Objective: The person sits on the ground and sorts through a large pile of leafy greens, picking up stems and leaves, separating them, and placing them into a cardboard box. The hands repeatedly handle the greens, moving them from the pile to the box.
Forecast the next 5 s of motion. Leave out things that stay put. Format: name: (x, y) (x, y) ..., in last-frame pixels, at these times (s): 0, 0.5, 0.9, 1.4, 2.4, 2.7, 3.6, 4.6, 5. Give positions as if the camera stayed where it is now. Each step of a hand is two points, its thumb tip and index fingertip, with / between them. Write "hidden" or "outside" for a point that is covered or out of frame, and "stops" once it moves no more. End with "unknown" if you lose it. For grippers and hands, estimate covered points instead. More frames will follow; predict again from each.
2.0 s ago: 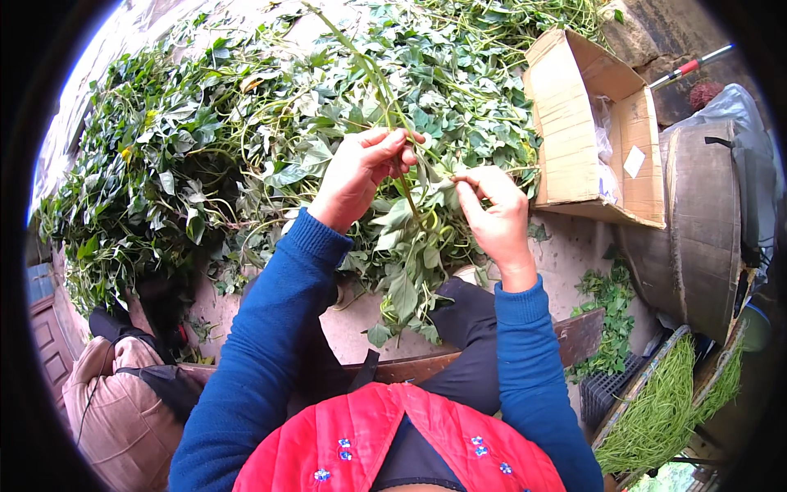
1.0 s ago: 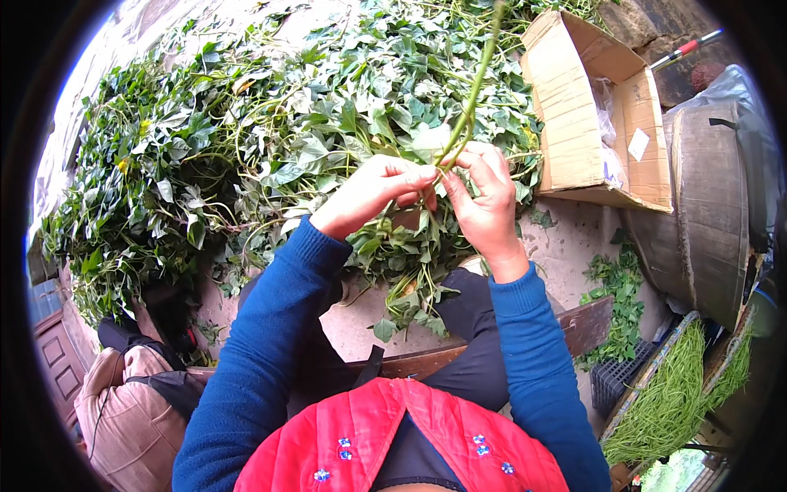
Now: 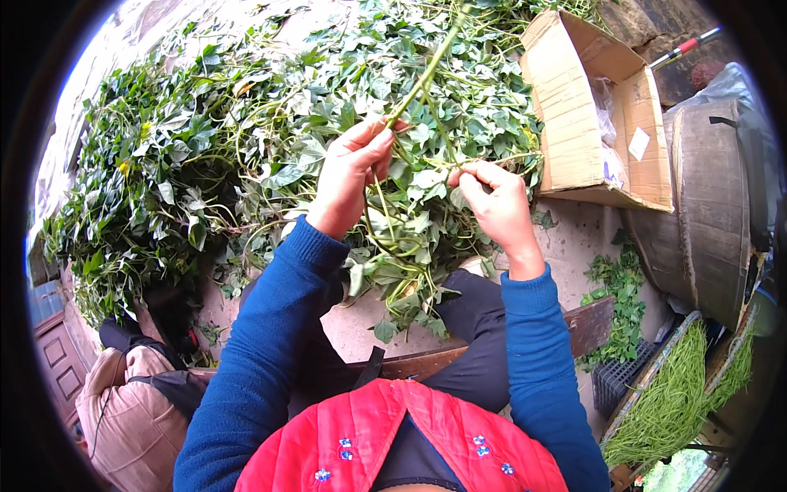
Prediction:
long leafy green vine: (379, 141) (399, 160) (397, 159) (389, 151) (382, 152) (371, 151) (364, 143) (401, 146) (378, 140)
left hand: (390, 132)/(401, 126) (410, 150)/(430, 148) (405, 147)/(427, 147) (393, 138)/(416, 141) (381, 132)/(405, 132) (370, 122)/(390, 120) (372, 125)/(374, 109) (412, 149)/(419, 143) (388, 130)/(406, 119)
right hand: (469, 175)/(457, 178) (454, 159)/(454, 141) (455, 169)/(449, 164) (498, 155)/(495, 160) (447, 193)/(437, 189) (474, 163)/(468, 142) (449, 161)/(462, 136) (432, 170)/(424, 166) (461, 178)/(451, 172)

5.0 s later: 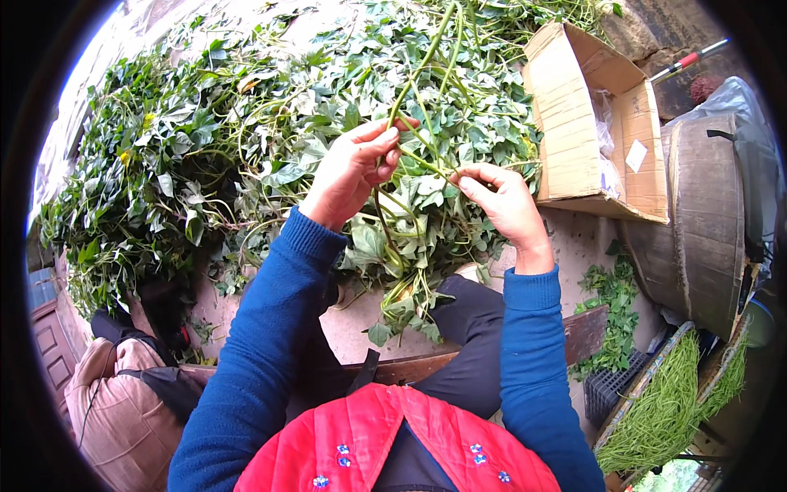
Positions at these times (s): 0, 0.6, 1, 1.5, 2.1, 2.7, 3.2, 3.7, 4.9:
long leafy green vine: (384, 141) (368, 128) (359, 126) (351, 125) (372, 139) (370, 140) (348, 151) (377, 120) (390, 112)
left hand: (395, 131)/(413, 123) (375, 123)/(391, 108) (362, 116)/(378, 101) (352, 113)/(370, 100) (367, 128)/(381, 129) (368, 121)/(384, 128) (318, 111)/(334, 107) (346, 107)/(348, 97) (341, 97)/(352, 80)
right hand: (463, 182)/(453, 177) (502, 162)/(499, 150) (442, 183)/(440, 179) (433, 189)/(436, 173) (458, 182)/(448, 187) (523, 157)/(513, 148) (413, 214)/(406, 196) (501, 160)/(493, 158) (486, 155)/(485, 138)

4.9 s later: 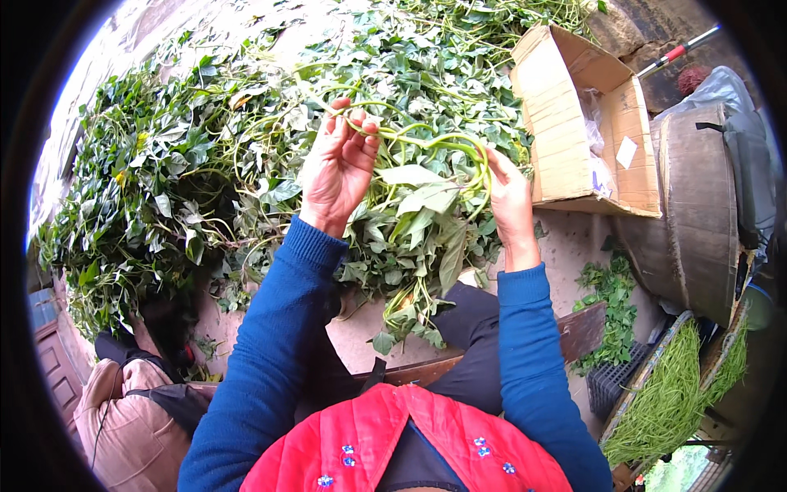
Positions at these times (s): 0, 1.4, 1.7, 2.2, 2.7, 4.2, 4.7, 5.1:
long leafy green vine: (384, 130) (370, 136) (386, 139) (399, 158) (459, 178) (427, 209) (405, 204) (423, 191)
left hand: (335, 119)/(345, 100) (334, 114)/(341, 94) (373, 127)/(384, 108) (398, 164)/(410, 156) (445, 241)/(446, 234) (432, 181)/(436, 203) (411, 158)/(415, 179) (428, 188)/(422, 177)
right hand: (479, 166)/(477, 150) (483, 196)/(475, 196) (509, 173)/(502, 171) (515, 162)/(515, 152) (462, 170)/(457, 167) (465, 182)/(462, 176) (459, 185)/(456, 188) (434, 197)/(434, 196)

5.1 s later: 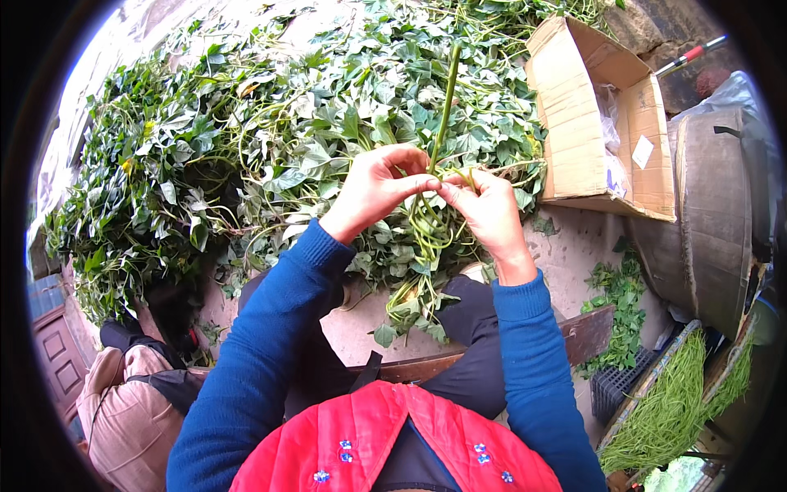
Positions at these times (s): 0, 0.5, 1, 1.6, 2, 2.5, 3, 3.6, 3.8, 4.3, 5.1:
long leafy green vine: (428, 182) (428, 176) (412, 179) (423, 178) (413, 182) (426, 165) (416, 163) (419, 172) (405, 168) (416, 167) (403, 164)
bunch of green leaf stalks: hidden (455, 182) (449, 198) (450, 185) (468, 179) (450, 198) (440, 192) (478, 169) (462, 177) (452, 187) (456, 182)
left hand: (433, 178)/(428, 167) (435, 180)/(432, 171) (425, 164)/(417, 164) (435, 177)/(415, 181) (430, 162)/(419, 176) (428, 168)/(422, 169) (421, 160)/(435, 162) (427, 163)/(422, 164) (413, 152)/(403, 159) (426, 165)/(416, 163) (413, 149)/(409, 161)
right hand: (439, 188)/(440, 187) (442, 193)/(449, 188) (449, 185)/(445, 190) (441, 189)/(439, 195) (458, 177)/(452, 179) (438, 198)/(438, 195) (436, 195)/(436, 184) (472, 168)/(472, 167) (453, 174)/(448, 178) (438, 188)/(437, 186) (445, 182)/(441, 187)

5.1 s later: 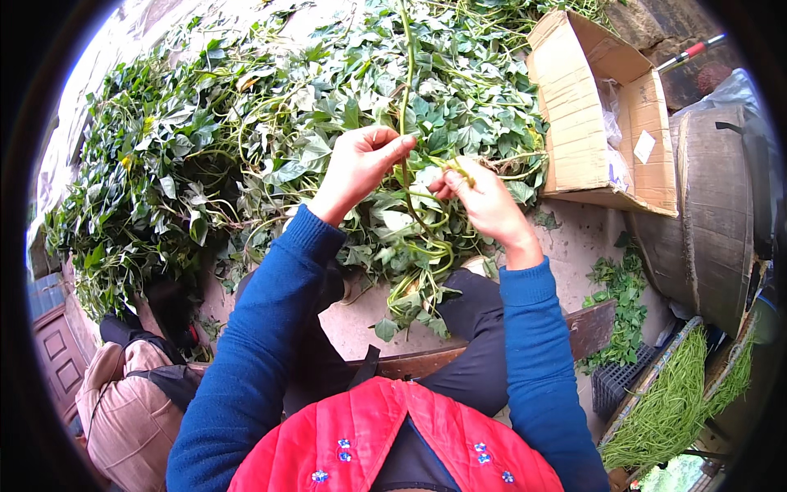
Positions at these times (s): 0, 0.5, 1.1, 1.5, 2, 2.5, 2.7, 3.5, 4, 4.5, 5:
long leafy green vine: (403, 154) (423, 162) (405, 142) (409, 139) (410, 148) (416, 166) (426, 168) (420, 149) (402, 139) (411, 132) (357, 113)
bunch of green leaf stalks: (457, 172) (460, 169) (448, 179) (441, 182) (469, 179) (470, 171) (466, 165) (468, 169) (495, 166) (508, 169) hidden
left hand: (413, 139)/(409, 151) (428, 153)/(426, 164) (392, 120)/(401, 128) (414, 148)/(419, 148) (405, 127)/(418, 136) (429, 160)/(432, 172) (433, 168)/(435, 177) (423, 142)/(429, 150) (415, 148)/(415, 142) (390, 126)/(400, 121) (369, 122)/(376, 114)
right hand: (446, 172)/(442, 177) (451, 166)/(451, 168) (426, 180)/(434, 183) (423, 186)/(426, 205) (451, 177)/(440, 181) (449, 167)/(447, 161) (448, 164)/(447, 156) (445, 177)/(440, 175) (474, 162)/(469, 165) (495, 165)/(485, 162) (556, 401)/(563, 402)

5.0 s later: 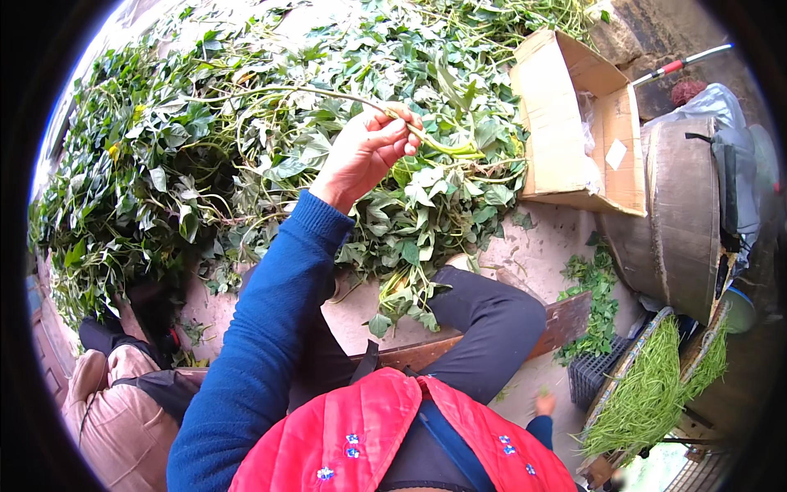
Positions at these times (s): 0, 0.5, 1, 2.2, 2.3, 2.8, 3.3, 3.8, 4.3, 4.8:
long leafy green vine: (391, 114) (379, 113) (378, 107) (429, 204) (462, 179) hidden hidden hidden hidden hidden
thin vine with few leaves: hidden hidden hidden hidden hidden (459, 174) (470, 181) (524, 114) (443, 146) (427, 163)
left hand: (403, 124)/(407, 117) (418, 154)/(427, 155) (410, 170)/(417, 173) (437, 269)/(418, 253) (425, 271)/(406, 248) (404, 252)/(392, 232) (408, 225)/(398, 204) (414, 148)/(400, 108) (394, 124)/(420, 134) (431, 163)/(435, 170)
right hand: (543, 389)/(549, 390) (497, 205)/(498, 190) (412, 202)/(407, 209) (426, 198)/(433, 208) (459, 166)/(456, 170) (442, 151)/(445, 145) (477, 182)/(479, 179) (657, 90)/(649, 55) (556, 106)/(541, 82) (461, 167)/(463, 159)

